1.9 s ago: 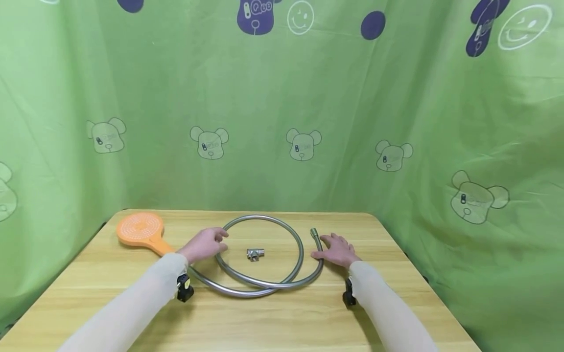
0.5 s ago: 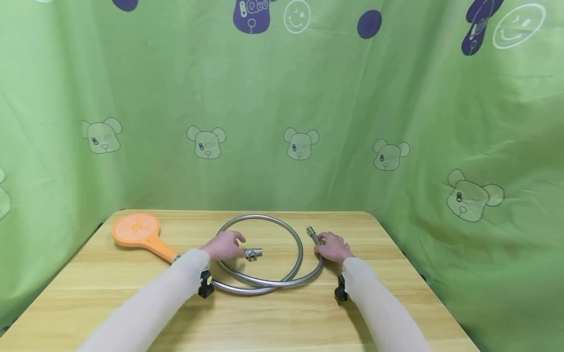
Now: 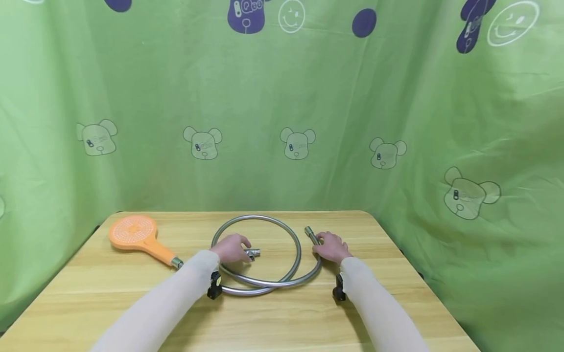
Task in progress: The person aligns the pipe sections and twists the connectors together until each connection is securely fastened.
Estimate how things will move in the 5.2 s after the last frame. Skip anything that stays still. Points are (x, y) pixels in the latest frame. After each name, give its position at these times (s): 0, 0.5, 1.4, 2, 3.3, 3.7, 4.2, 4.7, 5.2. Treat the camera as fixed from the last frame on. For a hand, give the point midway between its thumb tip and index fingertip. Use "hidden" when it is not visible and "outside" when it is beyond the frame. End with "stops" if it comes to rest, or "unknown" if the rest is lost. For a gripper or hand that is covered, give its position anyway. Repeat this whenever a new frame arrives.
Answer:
small chrome valve connector: (252, 253) (253, 253) (254, 254) (255, 252) (250, 249) (247, 247) (243, 245) stops
right hand: (328, 241) (328, 243) (329, 244) (331, 242) (325, 233) (325, 233) (325, 230) (321, 226) (312, 222)

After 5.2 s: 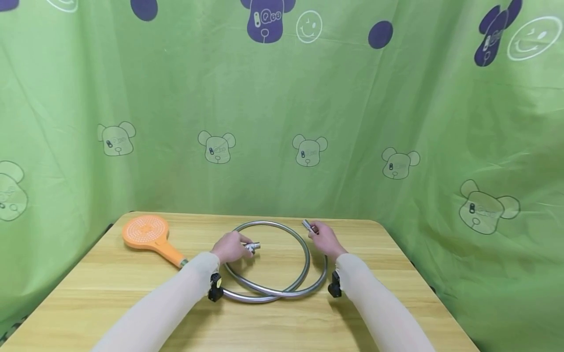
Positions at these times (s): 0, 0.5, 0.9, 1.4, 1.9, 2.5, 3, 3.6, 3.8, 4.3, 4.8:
silver flexible hose with orange shower head: (272, 292) (271, 292) (269, 292) (267, 293) (266, 294) (263, 297) (263, 301) (262, 302) stops
left hand: (268, 250) (267, 246) (267, 243) stops
right hand: (322, 229) (312, 228) (304, 227) (296, 227) (290, 228) (284, 233) (283, 235) (281, 237) stops

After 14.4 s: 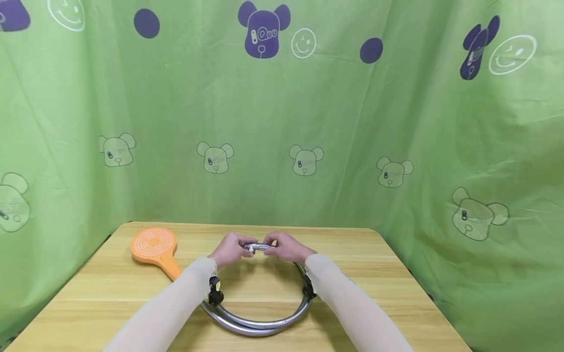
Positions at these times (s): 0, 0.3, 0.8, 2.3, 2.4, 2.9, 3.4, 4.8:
small chrome valve connector: (251, 247) (251, 248) (251, 248) (249, 244) (250, 245) (251, 244) (251, 243) (281, 237)
right hand: (277, 250) (275, 249) (276, 248) (276, 248) (276, 247) (277, 247) (277, 247) (305, 246)

